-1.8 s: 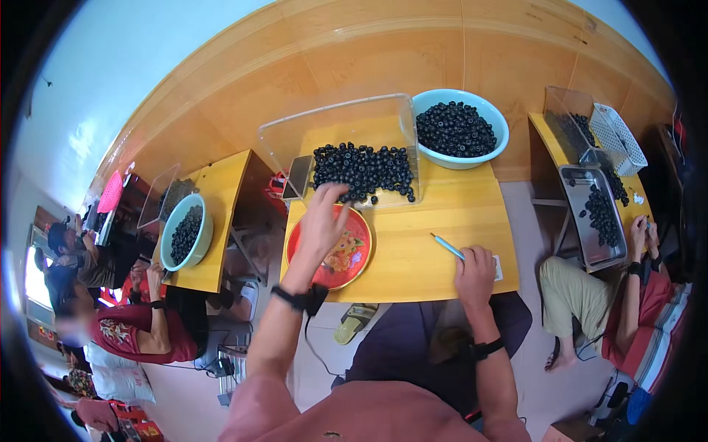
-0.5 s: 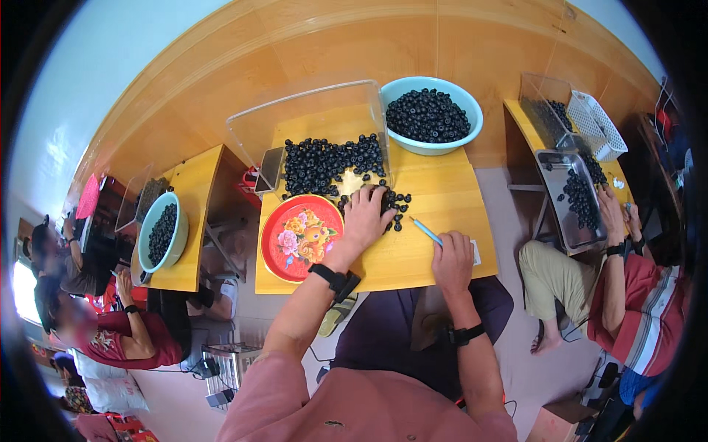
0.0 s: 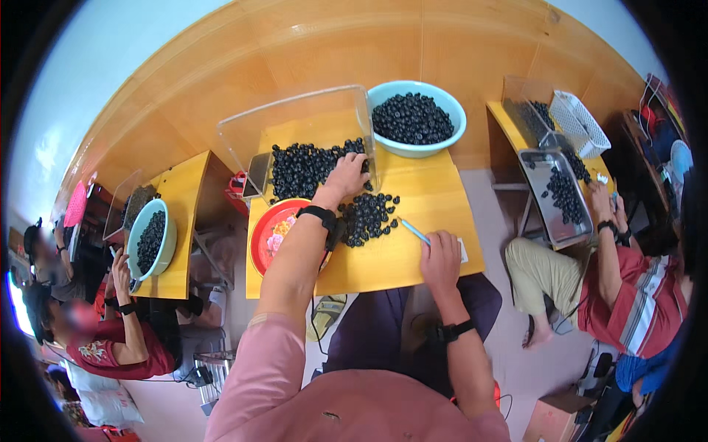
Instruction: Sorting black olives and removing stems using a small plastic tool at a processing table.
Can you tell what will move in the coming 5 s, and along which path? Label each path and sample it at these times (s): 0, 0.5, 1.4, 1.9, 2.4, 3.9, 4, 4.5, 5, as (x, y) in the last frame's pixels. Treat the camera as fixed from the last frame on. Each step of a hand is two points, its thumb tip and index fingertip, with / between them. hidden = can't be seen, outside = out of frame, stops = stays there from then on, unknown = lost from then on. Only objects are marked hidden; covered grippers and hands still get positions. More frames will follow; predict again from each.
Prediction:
light blue craft knife: (417, 233) (421, 232) (439, 221) (435, 223) (430, 225) (405, 251) (405, 250) (409, 245) (412, 242)
black olive: hidden hidden (365, 263) (365, 257) (382, 253) (392, 246) stops
left hand: (368, 175)/(365, 157) (376, 210)/(375, 197) (367, 269)/(363, 254) (369, 262)/(361, 254) (389, 256)/(388, 248) (394, 249)/(390, 234) (394, 249)/(391, 234) (393, 252)/(385, 241) (385, 252)/(384, 243)
right hand: (424, 245)/(429, 238) (426, 243)/(432, 237) (444, 236)/(449, 231) (439, 234)/(443, 228) (434, 236)/(439, 229) (412, 253)/(413, 245) (411, 255)/(412, 246) (416, 251)/(418, 249) (415, 248)/(419, 245)

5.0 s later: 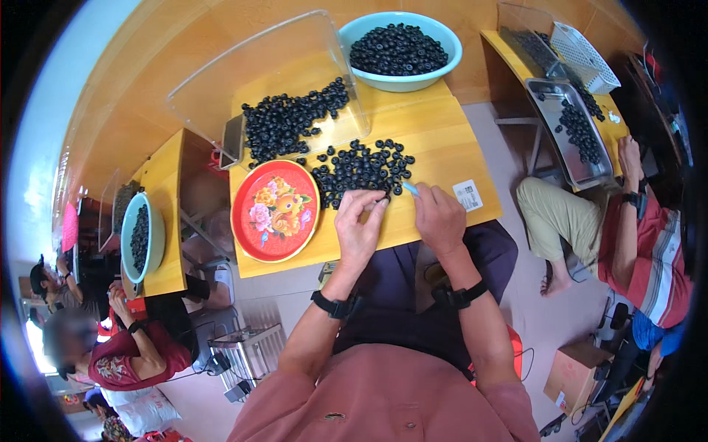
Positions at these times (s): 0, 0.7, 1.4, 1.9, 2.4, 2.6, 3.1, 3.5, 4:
light blue craft knife: (412, 189) (408, 188) (411, 188) (410, 189) (410, 190) (411, 193) (402, 202) stops
black olive: (383, 199) (286, 206) stops
black olive: hidden hidden (355, 208) (370, 203) (382, 195) stops
left hand: (381, 205)/(379, 194) (356, 212)/(351, 199) (358, 214)/(350, 203) (374, 208)/(366, 198) (385, 201)/(378, 190) (387, 202)/(383, 189) (387, 202)/(381, 185) (388, 203)/(380, 185) (387, 202)/(374, 190)

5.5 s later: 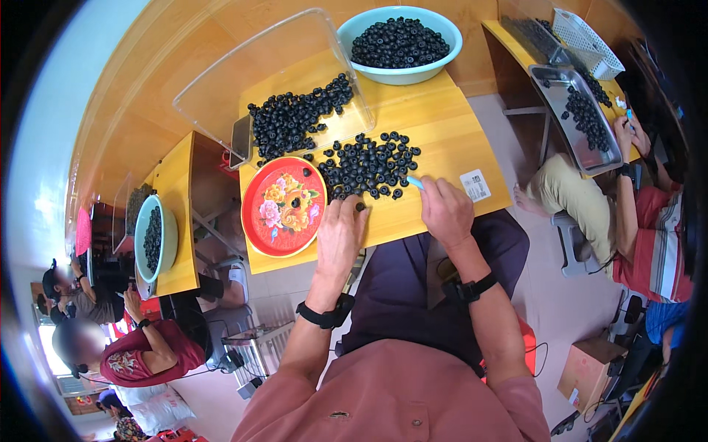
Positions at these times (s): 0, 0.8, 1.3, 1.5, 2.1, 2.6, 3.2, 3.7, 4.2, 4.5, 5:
black olive: (360, 207) (386, 189) (392, 191) (394, 192) (374, 197) (302, 186) stops
black olive: hidden hidden hidden hidden hidden (357, 194) (381, 185) (393, 188) stops
left hand: (364, 213)/(358, 203) (391, 194)/(383, 180) (396, 198)/(389, 177) (397, 200)/(389, 180) (372, 205)/(368, 194) (353, 201)/(352, 188) (382, 191)/(378, 178) (395, 192)/(387, 175) (397, 196)/(384, 176) (396, 197)/(383, 174) (397, 194)/(389, 178)

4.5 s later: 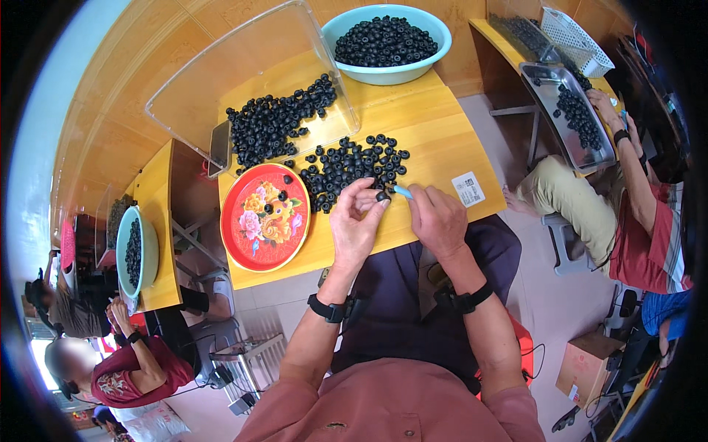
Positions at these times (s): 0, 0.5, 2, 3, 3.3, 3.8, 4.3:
black olive: (382, 197) (383, 195) (380, 196) (382, 197) (373, 200) (279, 195) (279, 195)
left hand: (384, 203)/(370, 179) (385, 200)/(376, 183) (385, 199)/(378, 188) (387, 203)/(376, 187) (371, 206)/(366, 195) (356, 209)/(351, 198) (355, 209)/(353, 195)

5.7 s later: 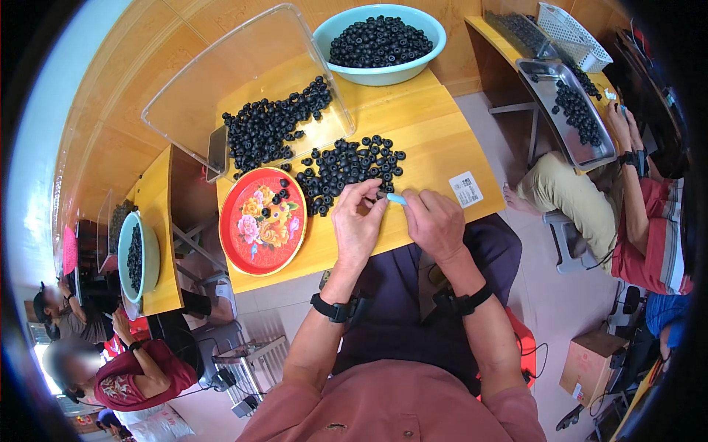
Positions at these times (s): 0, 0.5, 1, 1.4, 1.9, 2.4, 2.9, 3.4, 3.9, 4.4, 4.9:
black olive: (381, 194) (382, 197) (364, 200) (325, 205) (279, 212) stops
black olive: hidden hidden hidden (369, 198) (369, 198) (369, 199) (378, 198) (378, 198) (376, 199) (286, 211) (294, 203)
left hand: (384, 200)/(377, 181) (386, 202)/(375, 185) (367, 203)/(360, 189) (327, 203)/(322, 192) (371, 204)/(361, 194) (371, 203)/(364, 193) (379, 203)/(374, 192) (381, 204)/(368, 186) (379, 205)/(372, 190) (296, 211)/(291, 198) (383, 206)/(372, 197)

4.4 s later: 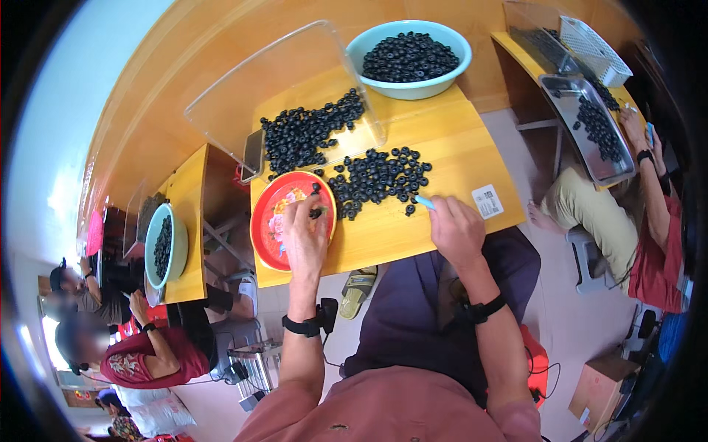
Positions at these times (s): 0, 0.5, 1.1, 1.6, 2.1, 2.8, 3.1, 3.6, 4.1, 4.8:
black olive: hidden (396, 209) (398, 205) (402, 205) (404, 205) (398, 208) (386, 210) (316, 214) (310, 217) (310, 217)
left hand: (324, 214)/(321, 201) (408, 215)/(397, 206) (404, 209)/(399, 198) (406, 211)/(396, 193) (407, 212)/(399, 198) (402, 215)/(389, 207) (387, 215)/(383, 205) (321, 213)/(317, 199) (375, 204)/(369, 193) (384, 208)/(378, 198)

